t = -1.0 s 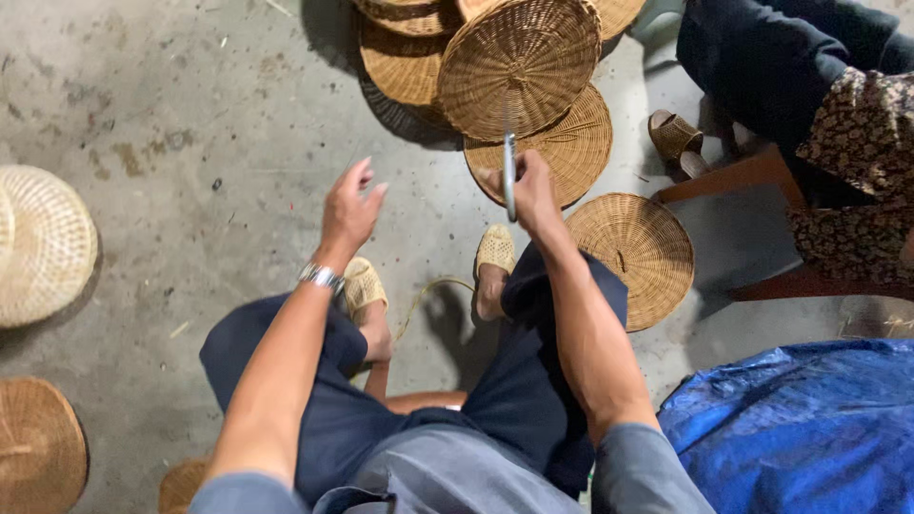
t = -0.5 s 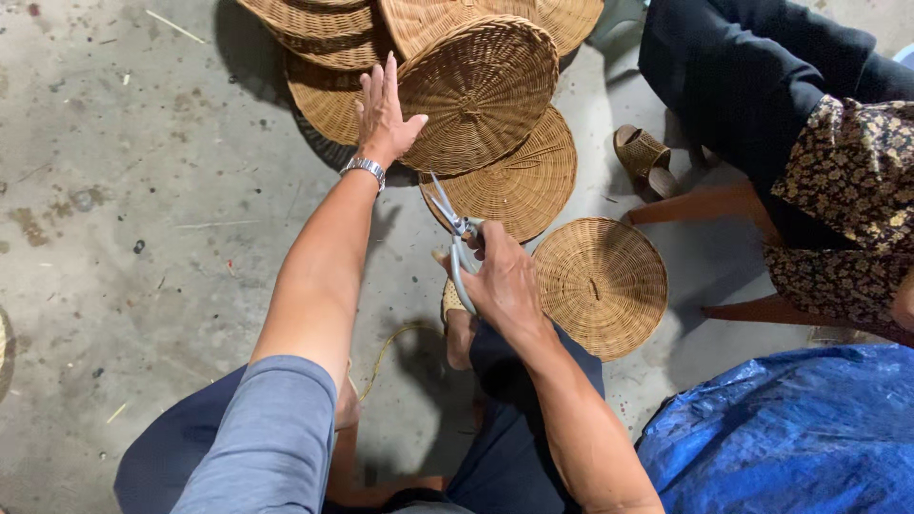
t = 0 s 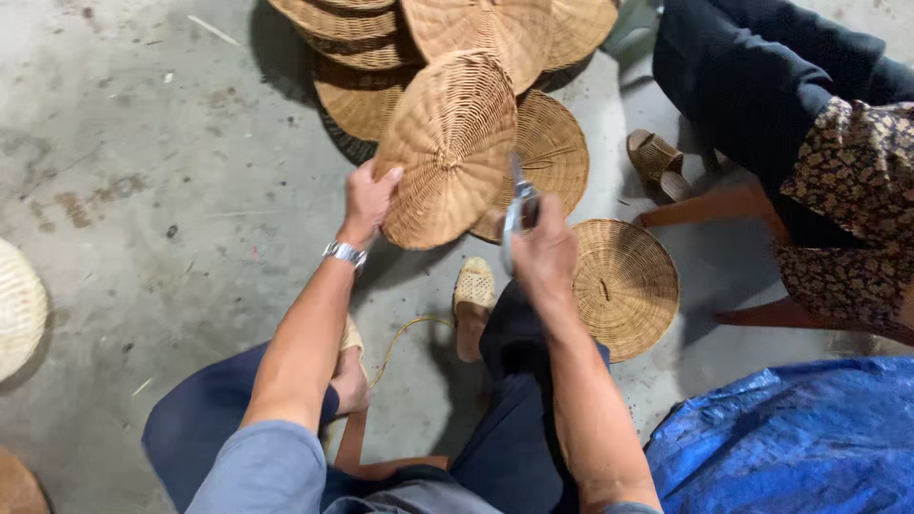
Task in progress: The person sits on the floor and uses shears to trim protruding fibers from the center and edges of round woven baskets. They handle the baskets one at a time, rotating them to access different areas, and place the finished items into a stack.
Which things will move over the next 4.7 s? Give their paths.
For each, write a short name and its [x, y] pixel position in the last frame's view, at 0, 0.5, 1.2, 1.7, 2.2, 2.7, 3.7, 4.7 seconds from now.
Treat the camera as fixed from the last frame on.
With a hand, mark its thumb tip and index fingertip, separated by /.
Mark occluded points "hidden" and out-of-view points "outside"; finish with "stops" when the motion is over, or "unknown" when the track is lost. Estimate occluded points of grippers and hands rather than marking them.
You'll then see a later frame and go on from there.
round woven wicker lid: [447, 153] [321, 230] [301, 299] [318, 336] [310, 317] [233, 301] [323, 327] [263, 343]
grey-handled metal shears: [518, 200] [509, 226] [484, 294] [495, 280] [516, 281] [416, 363] [482, 272] [365, 357]
left hand: [399, 170]/[401, 159] [198, 321]/[199, 294] [130, 444]/[148, 387] [63, 468]/[136, 390] [148, 406]/[163, 355] [160, 367]/[156, 325] [181, 411]/[189, 378] [178, 405]/[169, 382]
right hand: [496, 217]/[530, 214] [479, 236]/[494, 241] [463, 290]/[449, 267] [478, 296]/[462, 274] [490, 268]/[491, 285] [398, 369]/[410, 335] [432, 285]/[472, 273] [350, 381]/[384, 360]

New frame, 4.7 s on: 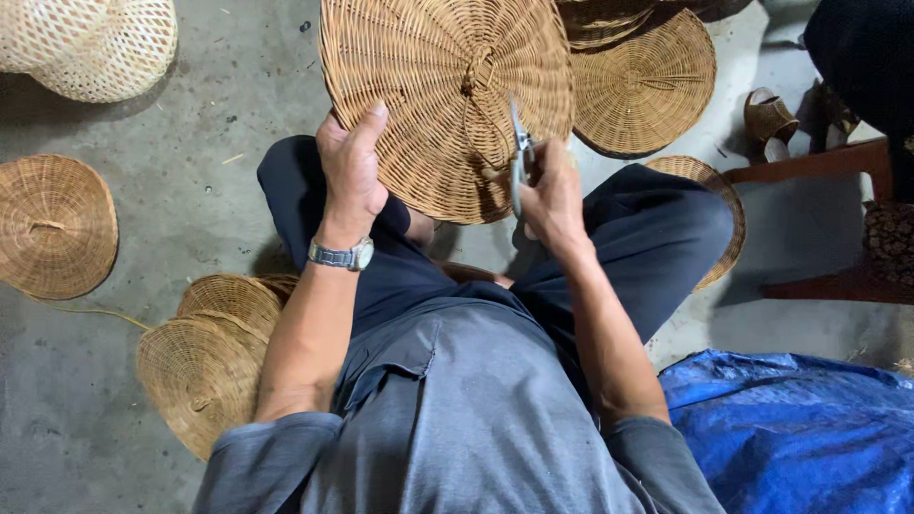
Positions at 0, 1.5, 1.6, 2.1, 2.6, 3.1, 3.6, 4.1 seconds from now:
round woven wicker lid: [460, 86] [445, 106] [446, 106] [453, 116] [463, 121] [468, 112] [467, 98] [476, 88]
grey-handled metal shears: [520, 154] [539, 195] [534, 196] [509, 199] [509, 192] [506, 185] [501, 179] [512, 184]
left hand: [379, 106]/[378, 83] [312, 39]/[327, 16] [313, 38]/[327, 15] [329, 41]/outside [353, 44]/outside [356, 35]/[367, 1] [364, 38]/outside [359, 50]/[375, 33]
right hand: [495, 173]/[534, 163] [517, 225]/[543, 206] [517, 227]/[537, 215] [522, 223]/[513, 233] [522, 206]/[512, 224] [528, 201]/[504, 214] [512, 197]/[499, 215] [545, 210]/[500, 214]

